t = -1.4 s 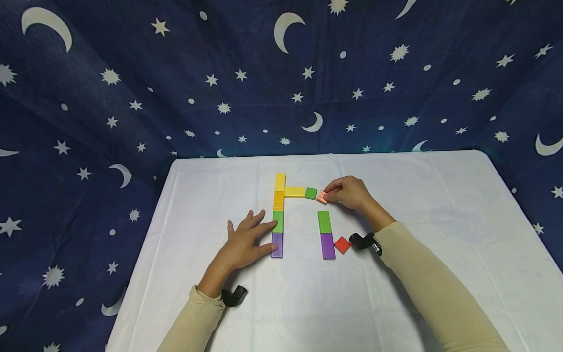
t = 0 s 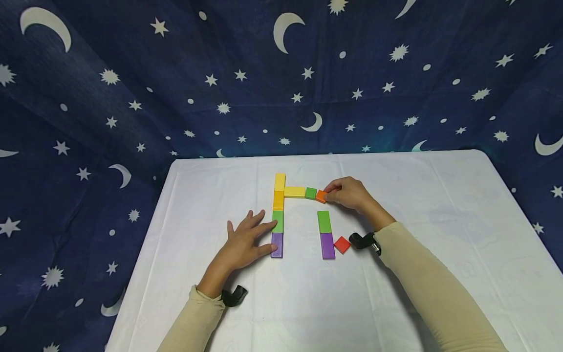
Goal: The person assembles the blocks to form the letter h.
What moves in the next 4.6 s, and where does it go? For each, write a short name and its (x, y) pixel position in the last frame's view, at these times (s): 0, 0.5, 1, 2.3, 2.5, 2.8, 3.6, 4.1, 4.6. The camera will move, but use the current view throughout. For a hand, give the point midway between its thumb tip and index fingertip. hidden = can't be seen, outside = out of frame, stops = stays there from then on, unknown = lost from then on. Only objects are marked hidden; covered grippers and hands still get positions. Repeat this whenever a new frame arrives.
right hand: (328, 195) (328, 195) (327, 195) (329, 214) (330, 215) (330, 216) (331, 214) (342, 236) (347, 244)

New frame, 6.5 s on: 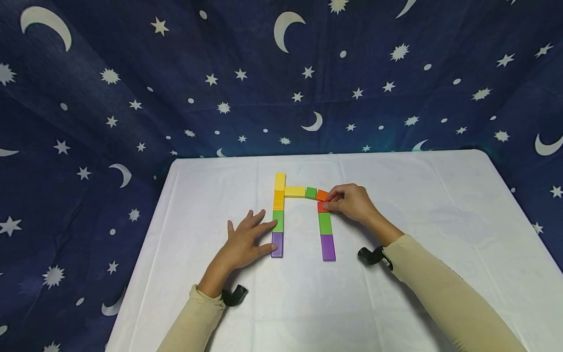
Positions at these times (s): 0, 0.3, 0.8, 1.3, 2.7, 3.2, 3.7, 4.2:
right hand: (329, 205) (329, 205) (327, 217) (326, 233) (331, 234) stops

